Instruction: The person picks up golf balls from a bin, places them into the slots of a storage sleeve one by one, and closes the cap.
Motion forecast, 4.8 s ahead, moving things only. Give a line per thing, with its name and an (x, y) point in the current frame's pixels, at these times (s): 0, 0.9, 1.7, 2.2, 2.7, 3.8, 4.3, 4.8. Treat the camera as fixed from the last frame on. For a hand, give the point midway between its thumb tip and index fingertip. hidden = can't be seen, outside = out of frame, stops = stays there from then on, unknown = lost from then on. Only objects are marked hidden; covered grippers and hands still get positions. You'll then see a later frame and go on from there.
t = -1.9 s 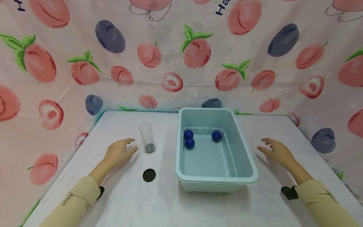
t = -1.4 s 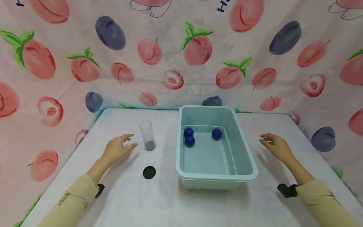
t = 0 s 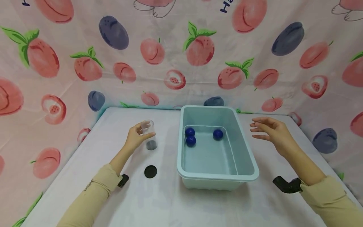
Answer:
right hand: (254, 122) (232, 111) (207, 106) (199, 112) (193, 119) (189, 134) (189, 139) (188, 142)

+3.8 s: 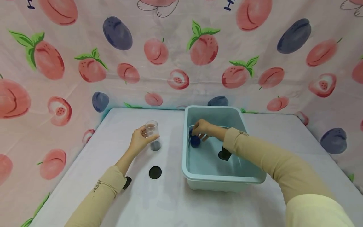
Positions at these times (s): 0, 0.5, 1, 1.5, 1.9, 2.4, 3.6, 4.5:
clear plastic sleeve: (154, 136) (154, 136) (154, 135) (154, 136) (154, 136) (154, 137) (154, 136) (163, 130)
blue golf ball: (195, 142) (195, 143) (194, 145) (195, 143) (195, 136) (196, 131) (197, 124) (194, 120)
left hand: (158, 131) (158, 131) (159, 131) (159, 131) (159, 132) (159, 132) (159, 130) (170, 126)
right hand: (193, 134) (193, 139) (193, 142) (193, 140) (194, 134) (194, 127) (197, 120) (195, 115)

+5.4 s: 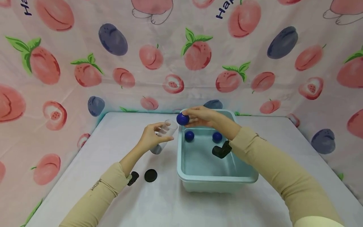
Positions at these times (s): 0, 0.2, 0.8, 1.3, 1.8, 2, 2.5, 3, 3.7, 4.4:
blue golf ball: (183, 119) (181, 120) (180, 121) (177, 122) (159, 146) (159, 147) (159, 148) (159, 148) (159, 147) (156, 150)
left hand: (173, 131) (174, 132) (177, 132) (176, 131) (173, 132) (172, 132) (172, 133) (171, 135) (169, 135) (167, 136)
right hand: (185, 113) (183, 113) (180, 116) (179, 116) (183, 115) (184, 115) (189, 117) (191, 120) (187, 124) (188, 129)

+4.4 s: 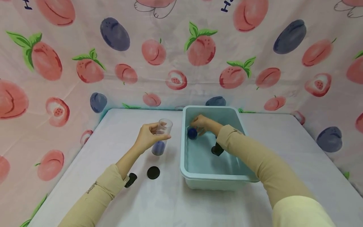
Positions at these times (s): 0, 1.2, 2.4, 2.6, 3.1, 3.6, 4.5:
clear plastic sleeve: (162, 137) (163, 138) (166, 133) (167, 133) (167, 131) (169, 131) (170, 134)
blue golf ball: (159, 147) (161, 147) (163, 142) (164, 142) (164, 140) (166, 140) (167, 143)
blue golf ball: (192, 133) (194, 134) (195, 117) (191, 114) (182, 114) (174, 118) (170, 133)
left hand: (170, 133) (172, 133) (173, 127) (174, 126) (175, 124) (177, 125) (177, 128)
right hand: (190, 126) (193, 130) (195, 112) (193, 108) (184, 108) (183, 108) (191, 113)

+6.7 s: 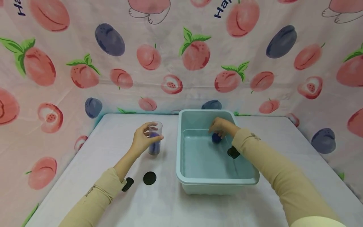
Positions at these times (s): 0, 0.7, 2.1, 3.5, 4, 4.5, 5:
clear plastic sleeve: (155, 139) (156, 140) (161, 138) (166, 136) (165, 137) (163, 136) (161, 137)
blue golf ball: (154, 148) (156, 149) (161, 147) (165, 146) (164, 146) (162, 146) (160, 146)
blue golf ball: (154, 138) (156, 139) (160, 137) (164, 136) (163, 137) stops
blue golf ball: (217, 137) (215, 139) (204, 134) (179, 120) (171, 120) (168, 121) (162, 129)
left hand: (161, 130) (162, 132) (167, 129) (173, 128) (172, 128) (171, 127) (168, 128)
right hand: (210, 130) (214, 134) (200, 131) (177, 115) (171, 115) (168, 116) (168, 118)

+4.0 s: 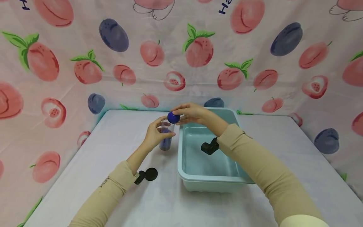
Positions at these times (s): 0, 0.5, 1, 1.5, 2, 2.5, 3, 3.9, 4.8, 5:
clear plastic sleeve: (167, 134) (165, 133) (163, 134) (152, 135) (144, 138) (140, 140) stops
blue golf ball: (166, 143) (164, 143) (162, 143) (152, 144) (146, 147) (141, 150) (141, 150) (141, 151) hidden hidden
blue golf ball: (166, 134) (165, 133) (163, 135) (152, 136) (146, 139) (140, 142) (140, 142) (140, 144) hidden hidden
blue golf ball: (174, 117) (171, 118) (164, 126) (152, 126) (143, 131) (138, 133) stops
left hand: (174, 125) (173, 124) (170, 125) (158, 126) (149, 130) (144, 131) (143, 132) stops
right hand: (174, 112) (170, 113) (170, 115) (159, 124) (146, 154) (138, 175) (143, 173) (146, 177) (147, 160) (148, 146)

